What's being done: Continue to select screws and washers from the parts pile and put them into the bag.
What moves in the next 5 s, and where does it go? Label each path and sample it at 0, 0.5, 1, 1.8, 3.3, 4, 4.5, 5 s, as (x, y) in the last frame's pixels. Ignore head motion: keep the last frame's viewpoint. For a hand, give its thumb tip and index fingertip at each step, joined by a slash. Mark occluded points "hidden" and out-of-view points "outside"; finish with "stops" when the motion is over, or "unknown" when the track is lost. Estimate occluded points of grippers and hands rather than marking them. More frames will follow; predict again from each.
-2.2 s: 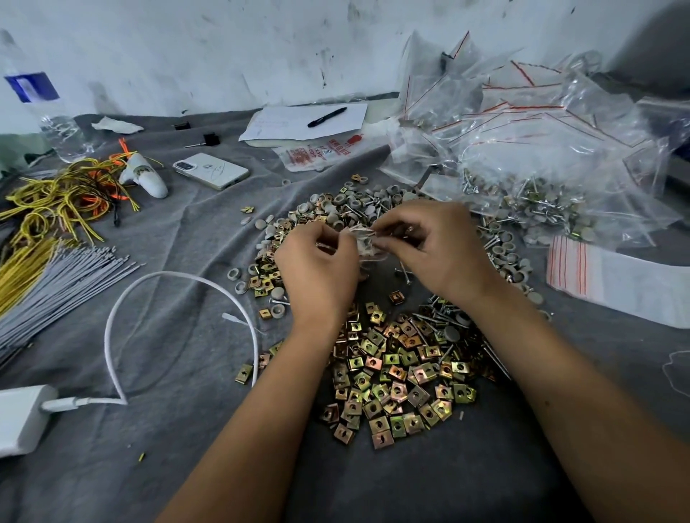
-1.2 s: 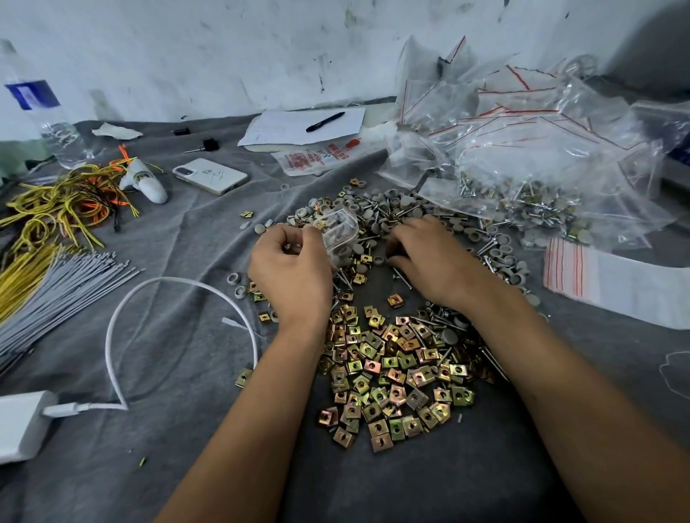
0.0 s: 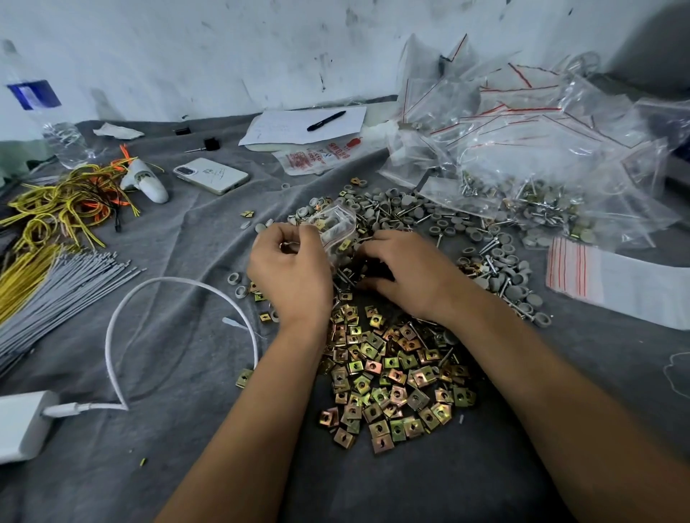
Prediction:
clear zip bag with screws and washers: (333, 229) (336, 230) (334, 230) (339, 230) (350, 235) (360, 238) (362, 238) (367, 240)
left hand: (302, 229)/(312, 242) (304, 228)/(314, 245) (303, 231)/(315, 244) (307, 232)/(316, 246) (318, 226)/(326, 246) (343, 230)/(346, 249) stops
right hand: (358, 282)/(352, 254) (362, 278)/(365, 262) (378, 271)/(372, 262) (457, 272)/(476, 267) (400, 284)/(394, 274) (378, 245)/(372, 237) (375, 249)/(370, 223) (430, 241)/(433, 236)

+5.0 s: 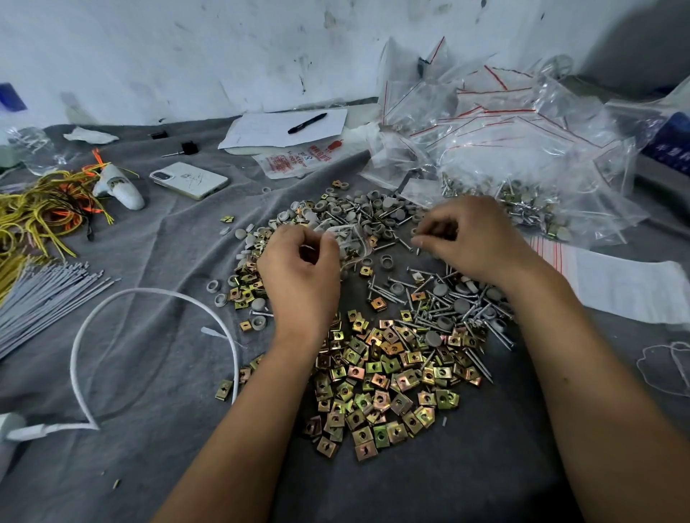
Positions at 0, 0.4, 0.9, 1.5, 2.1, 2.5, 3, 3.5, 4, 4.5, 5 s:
clear zip bag with screws and washers: (347, 244) (347, 244) (348, 245) (353, 245) (355, 243) (354, 244) (354, 244) (358, 245) (367, 240) (365, 265) (383, 231)
small grey washer: hidden (417, 278) (411, 256) (371, 238) hidden hidden hidden hidden hidden hidden hidden
silver screw: hidden hidden hidden hidden hidden (422, 313) (409, 287) (373, 241) hidden hidden hidden
left hand: (324, 232)/(327, 252) (325, 231)/(327, 251) (324, 232)/(327, 251) (333, 230)/(333, 250) (331, 232)/(332, 251) (332, 231)/(332, 249) (332, 230)/(332, 250) (337, 231)/(337, 251) (339, 224)/(342, 246) (326, 224)/(338, 232) (365, 248)/(367, 243)
right hand: (411, 243)/(413, 238) (416, 281)/(407, 271) (408, 262)/(409, 249) (373, 241)/(375, 236) (392, 284)/(390, 277) (421, 310)/(415, 300) (407, 287)/(409, 283) (376, 238)/(380, 232) (391, 221)/(379, 201) (371, 230)/(367, 246) (409, 186)/(405, 197)

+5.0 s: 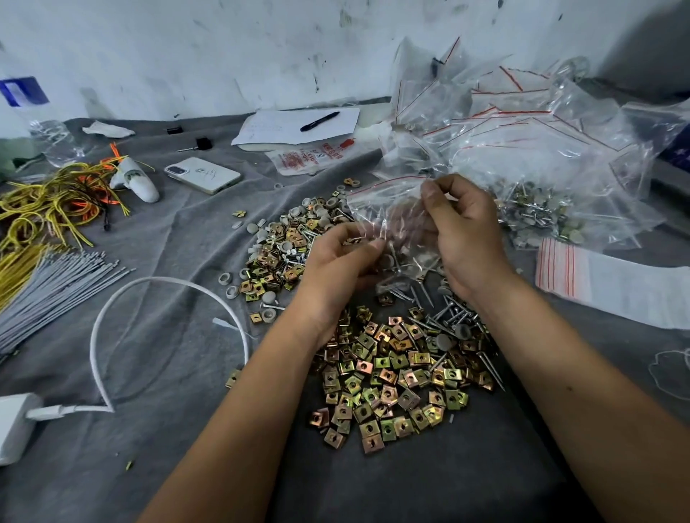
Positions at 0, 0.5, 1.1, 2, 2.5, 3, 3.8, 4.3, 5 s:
clear zip bag with screws and washers: (395, 229) (398, 238) (399, 244) (416, 243) (396, 236) (395, 246) (389, 263) (380, 256) (376, 267)
left hand: (376, 244)/(378, 240) (388, 257)/(388, 250) (369, 262)/(376, 243) (404, 283)/(401, 259) (387, 268)/(386, 255) (352, 231)/(383, 241) (339, 221)/(369, 229) (343, 216)/(360, 224) (359, 228)/(357, 228)
right hand: (422, 184)/(418, 194) (429, 187)/(422, 201) (419, 194)/(422, 194) (443, 183)/(446, 180) (418, 188)/(412, 206) (415, 186)/(407, 205) (412, 189)/(403, 210) (410, 195)/(397, 208) (373, 236)/(373, 229)

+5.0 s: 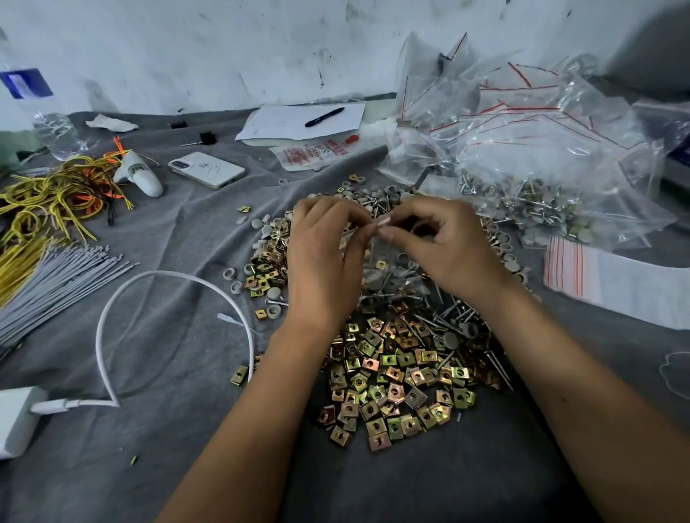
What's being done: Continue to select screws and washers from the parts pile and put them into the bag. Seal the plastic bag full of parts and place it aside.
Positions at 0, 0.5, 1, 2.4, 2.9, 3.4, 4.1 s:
clear zip bag with screws and washers: (383, 264) (387, 267) (389, 270) (385, 265) (382, 267) (387, 268) (571, 168)
left hand: (366, 224)/(364, 224) (372, 227)/(367, 230) (374, 240)/(370, 240) (360, 232)/(358, 241) (360, 234)/(356, 237) (363, 235)/(363, 236) (560, 153)/(552, 125)
right hand: (380, 232)/(381, 226) (385, 228)/(385, 220) (381, 236)/(380, 231) (396, 224)/(398, 226) (395, 228)/(393, 222) (388, 232)/(389, 227) (595, 125)/(610, 116)

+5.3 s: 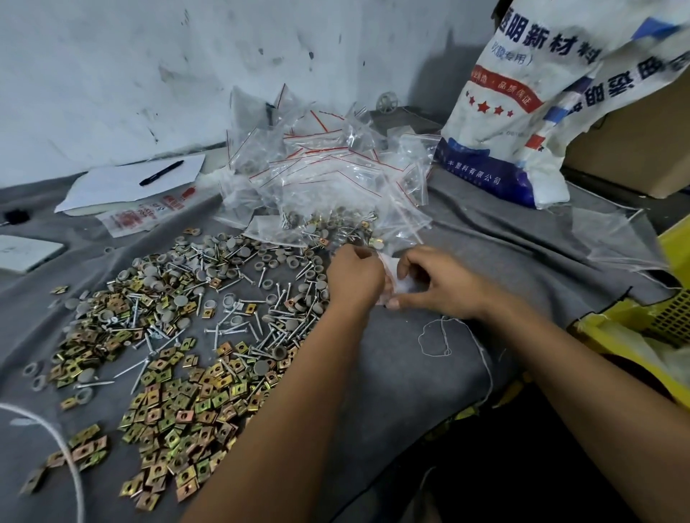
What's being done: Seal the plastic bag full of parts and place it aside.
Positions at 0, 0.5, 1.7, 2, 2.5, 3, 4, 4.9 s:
empty clear zip bag: (399, 278) (402, 268) (425, 274) (416, 262) (442, 262) (528, 238) (132, 285) (160, 284)
left hand: (375, 270)/(376, 259) (372, 252)/(368, 254) (371, 216)/(367, 223) (415, 253)/(403, 266) (425, 276)/(423, 250) (473, 277)/(447, 257) (119, 288)/(89, 281) (188, 291)/(191, 306)
right hand: (389, 305)/(404, 281) (391, 274)/(421, 285) (429, 262)/(429, 278) (416, 272)/(427, 262) (439, 249)/(446, 270) (565, 191)/(549, 214) (187, 277)/(191, 282) (189, 284)/(198, 302)

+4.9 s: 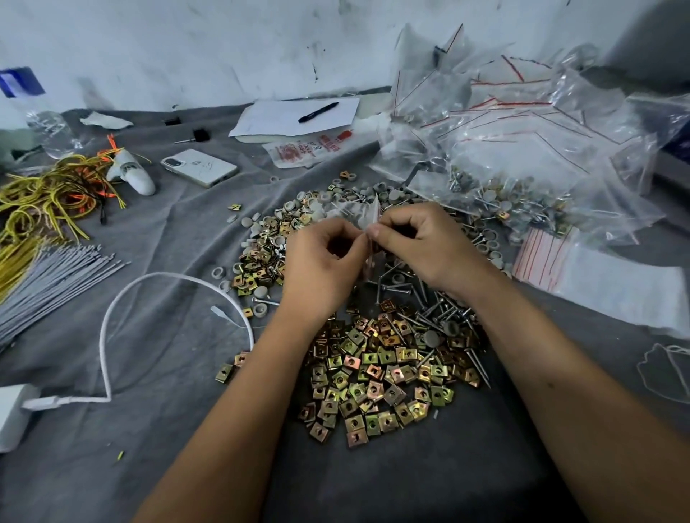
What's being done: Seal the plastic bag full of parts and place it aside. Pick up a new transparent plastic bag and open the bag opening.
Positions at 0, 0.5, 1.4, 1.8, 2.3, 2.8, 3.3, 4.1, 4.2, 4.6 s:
empty clear zip bag: (356, 221) (350, 200) (347, 201) (354, 202) (280, 155) (342, 239) (356, 233) (359, 241) stops
left hand: (365, 234)/(365, 251) (360, 230)/(359, 237) (329, 212)/(323, 213) (340, 224)/(333, 227) (245, 175)/(250, 173) (344, 241)/(351, 240) (346, 227)/(351, 229) (346, 234)/(354, 240) stops
right hand: (368, 228)/(374, 249) (385, 220)/(401, 234) (364, 252)/(378, 234) (377, 276)/(377, 268) (393, 219)/(385, 207) (367, 234)/(359, 233) (361, 248)/(363, 237) (374, 223)/(376, 221) (369, 238)/(364, 230) (377, 237)/(385, 221)

